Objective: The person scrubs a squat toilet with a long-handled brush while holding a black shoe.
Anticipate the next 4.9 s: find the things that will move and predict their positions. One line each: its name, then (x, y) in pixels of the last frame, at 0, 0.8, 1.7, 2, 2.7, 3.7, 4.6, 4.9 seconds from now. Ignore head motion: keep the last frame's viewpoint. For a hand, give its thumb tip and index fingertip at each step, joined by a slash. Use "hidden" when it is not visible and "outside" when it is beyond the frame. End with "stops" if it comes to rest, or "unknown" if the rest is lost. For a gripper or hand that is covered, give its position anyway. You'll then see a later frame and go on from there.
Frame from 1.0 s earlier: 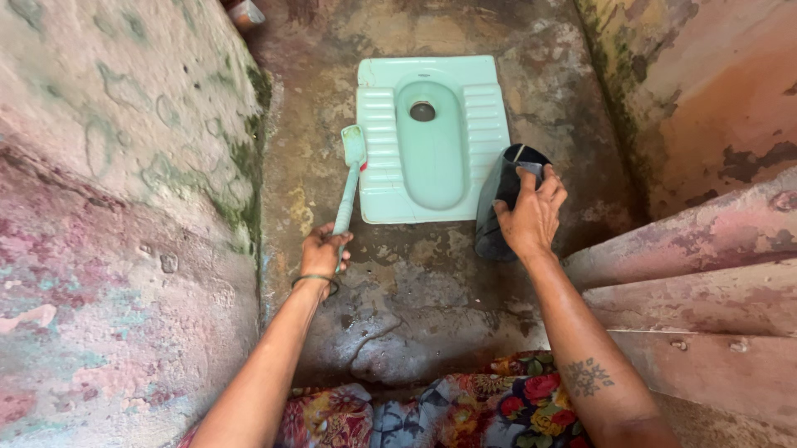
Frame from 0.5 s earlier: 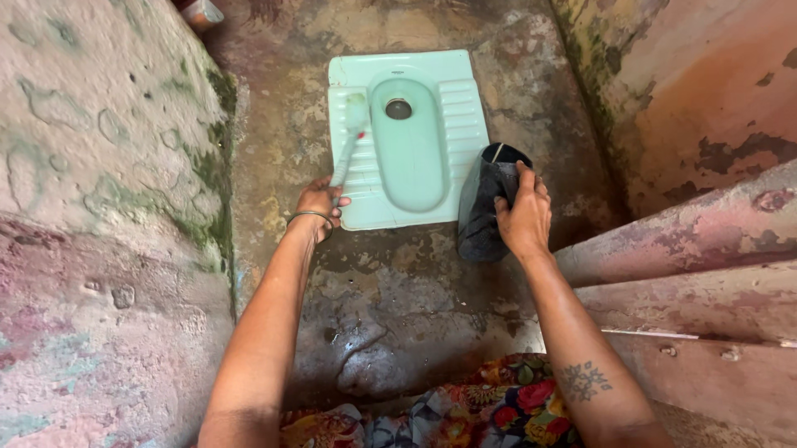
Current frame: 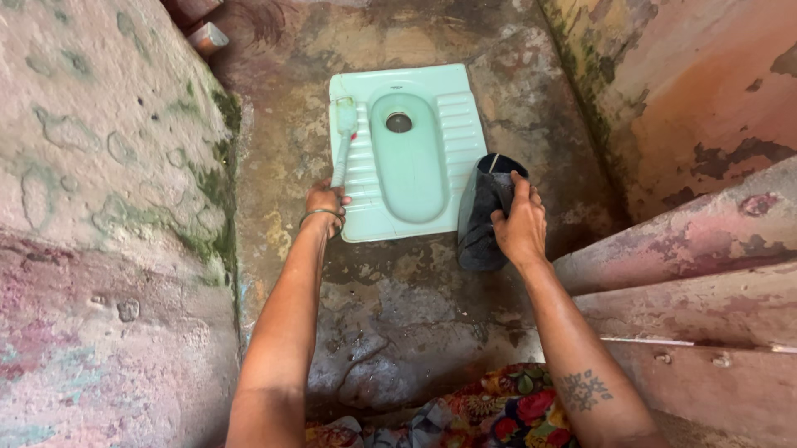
mint green long-handled toilet brush: (342, 149) (352, 131) (333, 103) (348, 101) (364, 101) (332, 106) (355, 119) (335, 122)
left hand: (340, 191)/(334, 179) (339, 168)/(337, 158) (334, 129)/(337, 131) (350, 128)/(352, 129) (363, 131)/(366, 131) (344, 141)/(335, 139) (351, 151)/(347, 146) (340, 159)/(342, 160)

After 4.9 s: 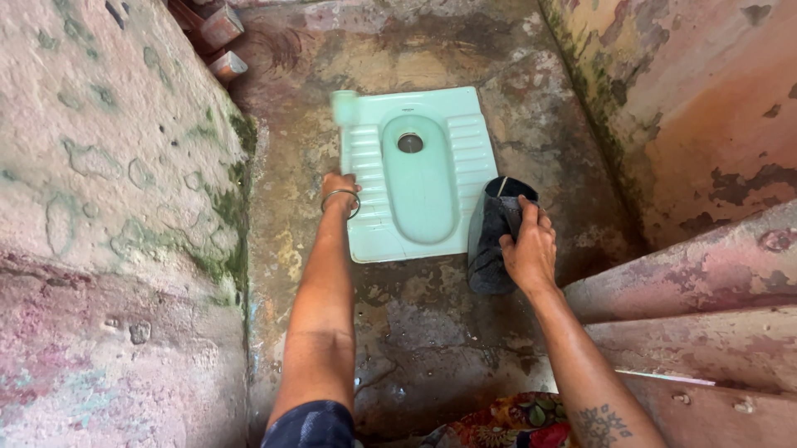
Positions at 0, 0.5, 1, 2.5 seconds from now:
mint green long-handled toilet brush: (345, 141) (361, 152) (334, 153) (368, 178)
left hand: (350, 177)/(352, 178) (363, 195)/(354, 185) (348, 191)/(340, 182) (372, 222)/(364, 212)

